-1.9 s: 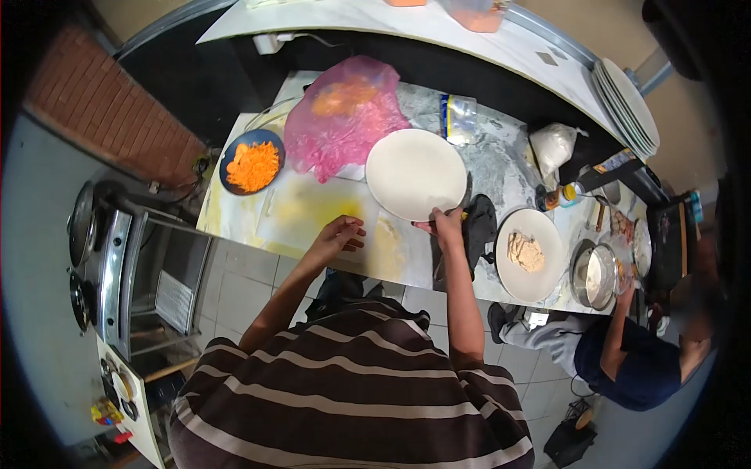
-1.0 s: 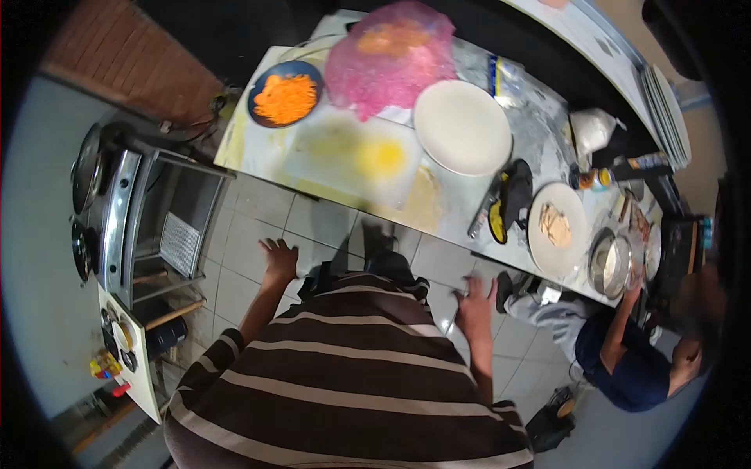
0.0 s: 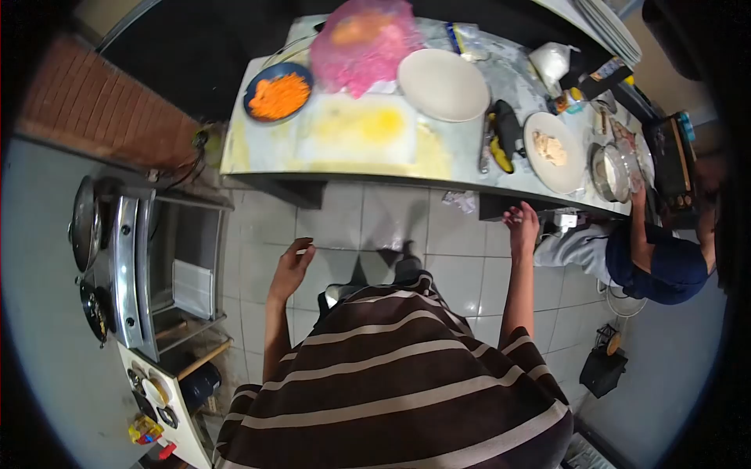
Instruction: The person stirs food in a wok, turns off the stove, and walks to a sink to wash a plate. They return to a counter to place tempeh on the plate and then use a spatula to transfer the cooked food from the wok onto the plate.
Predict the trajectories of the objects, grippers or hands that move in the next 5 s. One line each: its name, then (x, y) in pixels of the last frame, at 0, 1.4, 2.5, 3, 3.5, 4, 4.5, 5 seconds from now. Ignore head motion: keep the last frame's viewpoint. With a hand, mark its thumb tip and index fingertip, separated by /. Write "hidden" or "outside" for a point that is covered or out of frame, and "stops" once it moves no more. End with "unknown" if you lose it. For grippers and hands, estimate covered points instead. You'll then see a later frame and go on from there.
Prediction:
white plate with tempeh slices: (554, 152) (555, 152) (347, 260) (235, 431) (225, 449) (198, 466) (191, 464) (190, 451)
thin tempeh slice: (556, 154) (561, 152) (350, 256) (224, 444) (215, 459) outside outside (184, 458)
left hand: (315, 249)/(313, 241) (432, 218)/(428, 218) (302, 332)/(315, 297) (249, 460)/(245, 437) outside/(242, 460) outside outside (198, 465)/(203, 460)
right hand: (523, 203)/(518, 202) (578, 180)/(577, 179) (418, 219)/(404, 204) (266, 364)/(271, 356) (222, 375)/(218, 367) (163, 443)/(169, 438) (181, 452)/(179, 450) (182, 445)/(178, 441)

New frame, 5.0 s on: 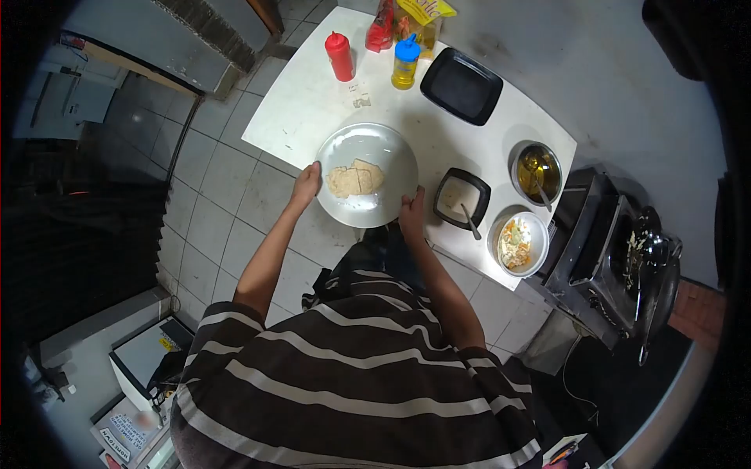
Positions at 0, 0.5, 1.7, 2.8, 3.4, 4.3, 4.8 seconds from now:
white plate with tempeh slices: (366, 175) (372, 167) (383, 164) stops
thin tempeh slice: (370, 175) (377, 169) (375, 168) (408, 178) (461, 198) stops
left hand: (317, 162)/(317, 168) (331, 152)/(326, 158) (325, 176)/(322, 176) (334, 184)/(332, 182) (342, 191)/(335, 188) (426, 245)/(419, 243) (624, 292)/(610, 280)
right hand: (405, 196)/(412, 184) (412, 189)/(422, 178) (368, 179)/(384, 156) (411, 184)/(416, 177) (493, 221)/(501, 211) (551, 364)/(556, 358) (590, 387)/(594, 382)

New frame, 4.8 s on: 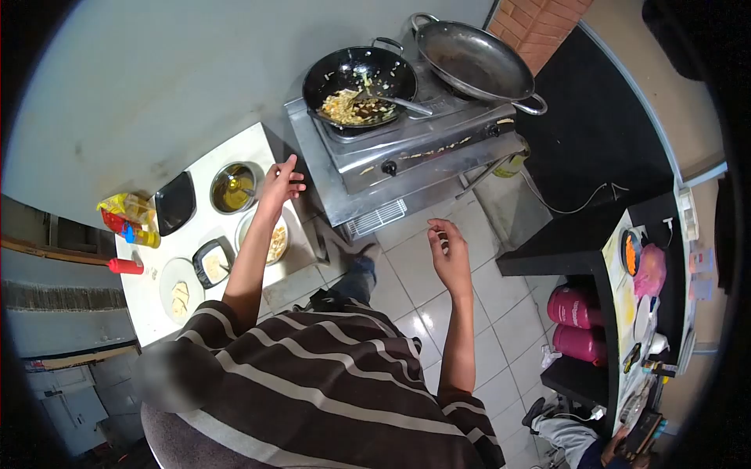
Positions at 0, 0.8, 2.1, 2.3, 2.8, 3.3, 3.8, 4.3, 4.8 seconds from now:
black two-handled wok: (359, 88) (359, 92) (357, 93) (358, 94) (359, 95) (367, 85) (373, 86) (373, 95) (370, 104)
slotted metal spatula: (397, 102) (389, 99) (390, 82) (389, 73) (389, 76) (390, 77) (398, 79) (402, 94) (394, 107)
left hand: (293, 155)/(292, 167) (321, 119)/(310, 126) (298, 97)/(297, 111) (298, 95)/(298, 110) (298, 93)/(299, 107) (294, 96)/(293, 109) (303, 78)/(303, 93) (324, 54)/(323, 62) (322, 56)/(322, 62)
right hand: (433, 233)/(433, 223) (414, 101)/(413, 91) (414, 74)/(414, 64) (409, 64)/(409, 46) (404, 62)/(409, 52) (411, 62)/(416, 54) (429, 79)/(434, 64) (422, 94)/(441, 84) (407, 113)/(433, 103)

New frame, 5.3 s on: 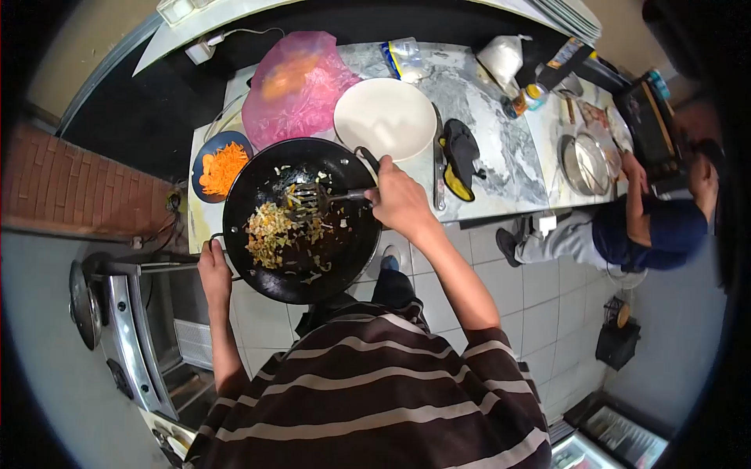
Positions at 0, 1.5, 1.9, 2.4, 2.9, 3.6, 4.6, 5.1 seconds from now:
black two-handled wok: (302, 220) (311, 209) (311, 210) (313, 207) (306, 201) (303, 202) (303, 204) (298, 200)
slotted metal spatula: (337, 197) (344, 183) (344, 183) (348, 181) (354, 195) (361, 202) (355, 203) (352, 194)
left hand: (215, 240)/(221, 248) (230, 235)/(234, 246) (229, 237)/(235, 249) (231, 242)/(236, 247) (232, 234)/(240, 245) (231, 231)/(222, 227) (226, 213)/(229, 226) (222, 217)/(225, 227)
right hand: (373, 195)/(388, 176) (433, 100)/(436, 85) (379, 105)/(373, 92) (371, 142)/(378, 131) (372, 186)/(384, 150) (380, 198)/(387, 194) (374, 205)/(386, 191) (369, 162)/(385, 157)

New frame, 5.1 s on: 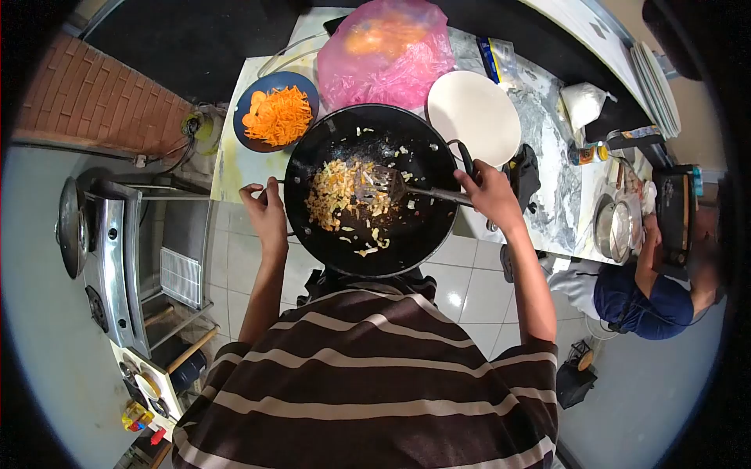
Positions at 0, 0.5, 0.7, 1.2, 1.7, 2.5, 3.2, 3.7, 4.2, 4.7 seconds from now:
black two-handled wok: (372, 190) (373, 187) (374, 185) (388, 183) (389, 175) (376, 176) (368, 178) (371, 174) (378, 171) (384, 169)
slotted metal spatula: (417, 191) (424, 189) (424, 189) (424, 189) (428, 181) (419, 178) (412, 169) (387, 176) (405, 168) (457, 146)
left hand: (271, 179)/(271, 191) (274, 168)/(269, 177) (274, 155)/(269, 166) (287, 157)/(279, 156) (286, 158)/(278, 164) (279, 182)/(276, 189) (283, 189)/(280, 192) (286, 188)/(281, 191) (287, 186)/(277, 191) (288, 190)/(281, 196)
right hand: (460, 177)/(474, 177) (461, 146)/(466, 160) (458, 139)/(458, 156) (474, 144)/(475, 161) (473, 157)/(486, 142) (448, 189)/(452, 175) (432, 172)/(448, 167) (411, 178)/(423, 183) (435, 176)/(441, 187) (498, 158)/(501, 173)

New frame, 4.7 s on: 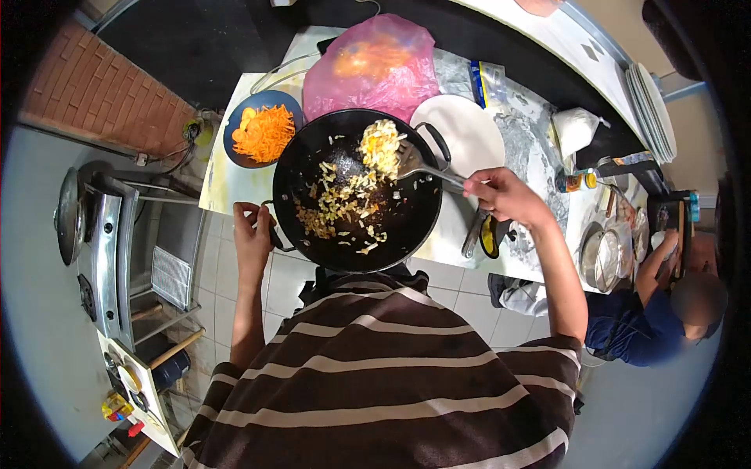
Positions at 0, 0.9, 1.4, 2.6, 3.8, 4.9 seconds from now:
black two-handled wok: (357, 191) (362, 189) (362, 189) (349, 191) (351, 187) (343, 182)
slotted metal spatula: (432, 171) (493, 151) (495, 147) (347, 169) (374, 112) (371, 167)
right hand: (466, 185)/(469, 200) (508, 174)/(512, 175) (513, 188)/(513, 161) (390, 159)/(365, 152) (414, 127)/(407, 122) (398, 161)/(393, 155)

